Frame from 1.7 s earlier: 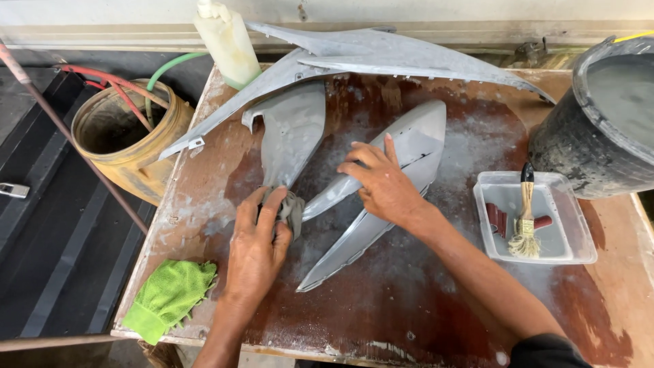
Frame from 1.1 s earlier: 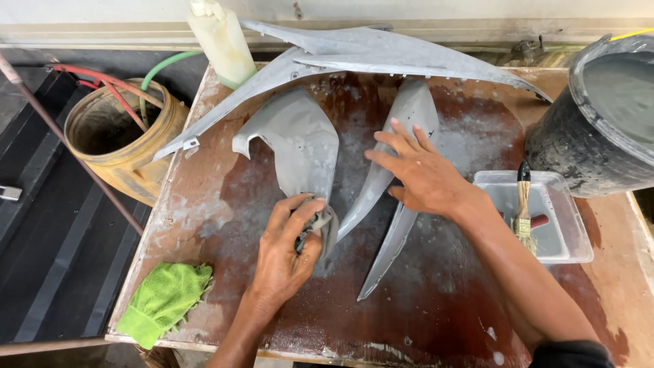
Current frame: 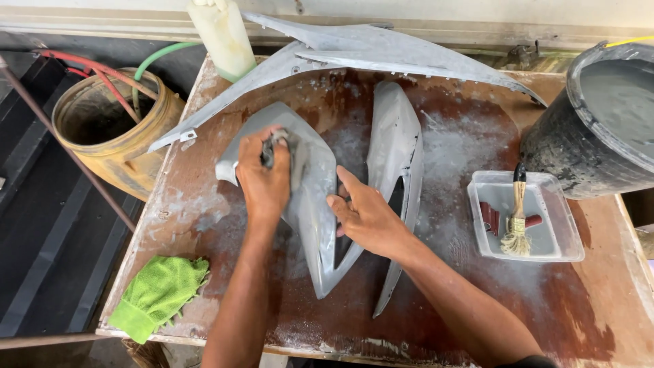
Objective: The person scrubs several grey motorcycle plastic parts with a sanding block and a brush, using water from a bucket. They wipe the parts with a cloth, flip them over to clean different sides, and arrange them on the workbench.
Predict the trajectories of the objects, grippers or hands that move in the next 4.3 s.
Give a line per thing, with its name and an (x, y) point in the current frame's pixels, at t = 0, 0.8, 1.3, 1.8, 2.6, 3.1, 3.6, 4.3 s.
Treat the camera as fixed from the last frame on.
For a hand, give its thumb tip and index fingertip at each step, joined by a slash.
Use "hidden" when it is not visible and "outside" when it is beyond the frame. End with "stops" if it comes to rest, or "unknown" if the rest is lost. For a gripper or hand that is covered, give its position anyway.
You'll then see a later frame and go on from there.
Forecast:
grey V-shaped fairing: (312, 189) (308, 195) (300, 202) (290, 207) (289, 210) (288, 201) (299, 254) (287, 221)
grey cloth: (286, 153) (272, 139) (213, 173) (235, 213) (257, 226) (361, 300) (319, 195) (173, 177)
left hand: (280, 144)/(279, 131) (275, 137)/(269, 126) (210, 166)/(205, 165) (233, 209)/(224, 205) (250, 228)/(237, 216) (358, 303)/(349, 277) (326, 190)/(326, 186) (172, 167)/(163, 168)
right hand: (335, 198)/(340, 171) (325, 252)/(345, 188) (332, 241)/(354, 189) (328, 240)/(344, 195) (321, 230)/(335, 192) (328, 220)/(349, 185) (324, 260)/(341, 190) (344, 256)/(356, 178)

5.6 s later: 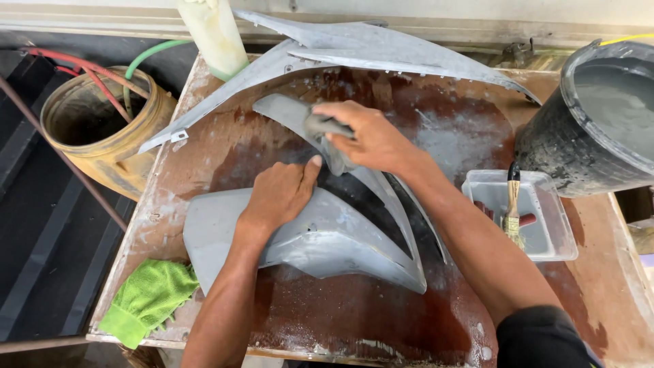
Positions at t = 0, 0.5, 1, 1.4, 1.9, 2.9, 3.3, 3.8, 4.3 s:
grey V-shaped fairing: (312, 225) (318, 227) (317, 226) (316, 226) (316, 224) (320, 220) (323, 221) (322, 229) (321, 243)
grey cloth: (329, 138) (376, 200) (378, 201) (390, 248) (421, 229) (440, 296) (454, 289) stops
left hand: (319, 157)/(300, 197) (313, 160)/(301, 202) (313, 164)/(304, 196) (309, 162)/(302, 197) (311, 163)/(304, 193) (317, 158)/(308, 186) (317, 158)/(309, 186) (324, 160)/(312, 195) (319, 172)/(304, 203)
right hand: (332, 135)/(316, 107) (378, 198)/(367, 193) (389, 206)/(366, 170) (402, 279)/(378, 240) (435, 256)/(410, 220) (423, 314)/(426, 267) (405, 250)/(411, 214) (411, 233)/(401, 229) (428, 237)/(415, 224)

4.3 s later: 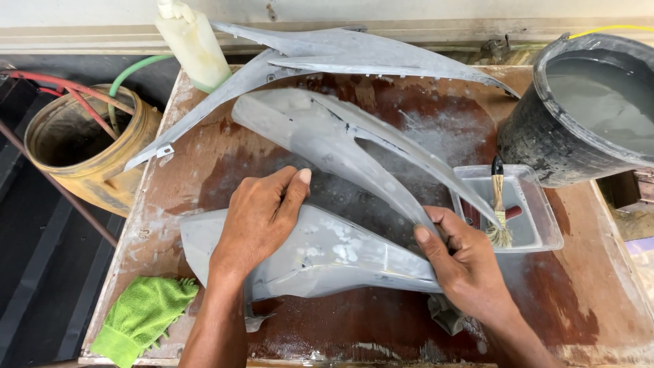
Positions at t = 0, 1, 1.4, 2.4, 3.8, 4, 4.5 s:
grey V-shaped fairing: (312, 245) (335, 87) (323, 58) (318, 20) (281, 66) (283, 66) (315, 78)
long grey finned side panel: (360, 51) (360, 51) (382, 62) (408, 75) (384, 140) (381, 151) (355, 182)
left hand: (305, 176)/(293, 207) (289, 20)/(305, 31) (376, 156)/(372, 147) (358, 80)/(350, 81) (378, 173)/(396, 170) (378, 183)/(394, 178) (347, 222)/(364, 214)
right hand: (417, 234)/(404, 221) (450, 46)/(446, 36) (433, 3)/(433, 3) outside outside/(369, 2) outside/(371, 5) (402, 23)/(395, 24)

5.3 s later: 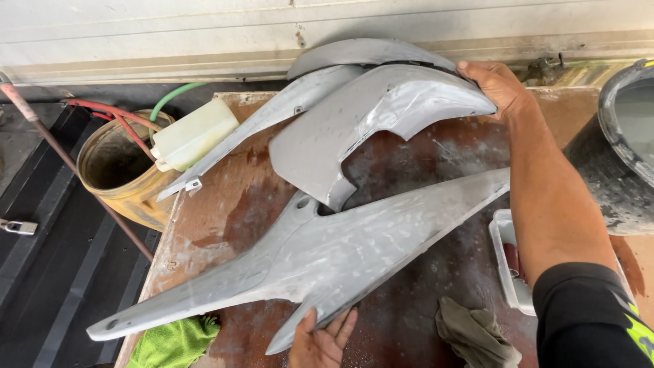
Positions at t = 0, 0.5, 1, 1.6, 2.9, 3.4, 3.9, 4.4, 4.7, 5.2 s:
grey V-shaped fairing: (363, 107) (377, 116) (383, 117) (394, 117) stops
long grey finned side panel: (327, 250) (304, 274) (289, 287) (281, 259) (312, 240) (316, 239) (296, 235) stops
white plastic jug: (194, 135) (194, 135) (194, 135) (194, 135) (194, 135) (194, 135) (194, 135) (202, 133) (203, 130) (213, 87)
left hand: (308, 313)/(321, 297) (266, 336)/(278, 310) (248, 343)/(262, 318) (233, 328)/(246, 301) (299, 290)/(336, 303) (298, 220)/(293, 207) (229, 171)/(223, 169) (162, 156)/(153, 161) (169, 153)/(165, 154) (177, 76)/(173, 65)
right hand: (461, 68)/(457, 76) (469, 73)/(469, 79) (467, 78)/(467, 78) (495, 41)/(486, 54) (419, 186)/(419, 181) (363, 204)/(360, 191) (277, 186)/(274, 172) (229, 154)/(221, 120) (221, 150)/(215, 112) (238, 118)/(239, 77)

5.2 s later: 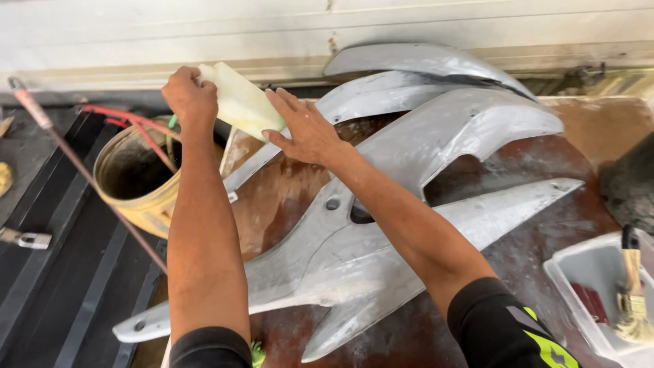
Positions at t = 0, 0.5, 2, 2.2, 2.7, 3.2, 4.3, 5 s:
grey cloth: (517, 356) (517, 356) (517, 356) (525, 344) (513, 331) (513, 315) stops
long grey finned side panel: (353, 261) (353, 261) (350, 243) (357, 248) (355, 262) (354, 264) (352, 265) (336, 271)
white plastic jug: (240, 100) (256, 95) (287, 98) stops
clear plastic tub: (613, 296) (613, 296) (613, 296) (613, 296) (613, 296) outside (637, 276) (637, 276)
left hand: (201, 88)/(196, 77) (220, 76)/(220, 48) (432, 256)/(426, 191) (434, 269)/(436, 204) (430, 291)/(436, 225) (436, 209)/(415, 200) (303, 231)/(286, 228) (286, 248)/(271, 248)
right hand: (268, 133)/(269, 91) (292, 119)/(298, 75) (511, 335)/(502, 279) (526, 345)/(502, 311) (535, 323)/(522, 297) (578, 288)/(567, 271) (502, 272)/(490, 225) (467, 247)/(441, 199)

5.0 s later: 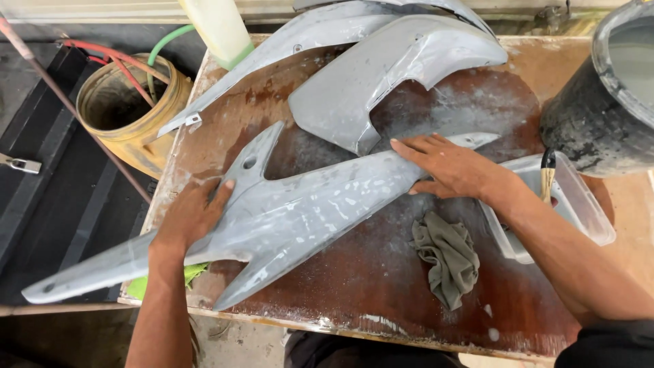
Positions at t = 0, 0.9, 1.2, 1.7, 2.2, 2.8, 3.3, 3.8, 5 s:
long grey finned side panel: (291, 213) (307, 205) (321, 192) (320, 194) (320, 194) (316, 190) (311, 193) stops
paintbrush with wooden handle: (547, 182) (547, 182) (547, 182) (580, 219) (592, 178) (517, 176) (492, 119) (538, 97) (535, 131)
clear plastic tub: (547, 206) (547, 206) (580, 212) (567, 213) (563, 209) (566, 204) stops
left hand: (233, 180)/(224, 184) (337, 175)/(330, 153) (464, 185)/(467, 155) (528, 200)/(524, 187) (531, 211)/(529, 191) (375, 162)/(373, 148) (369, 168)/(355, 159) stops
right hand: (415, 192)/(395, 143) (476, 168)/(457, 140) (498, 172)/(493, 163) (545, 193)/(552, 197) (558, 189)/(576, 193) (460, 182)/(459, 173) (471, 128)/(470, 123) (517, 108)/(521, 108) (506, 161)/(506, 160)

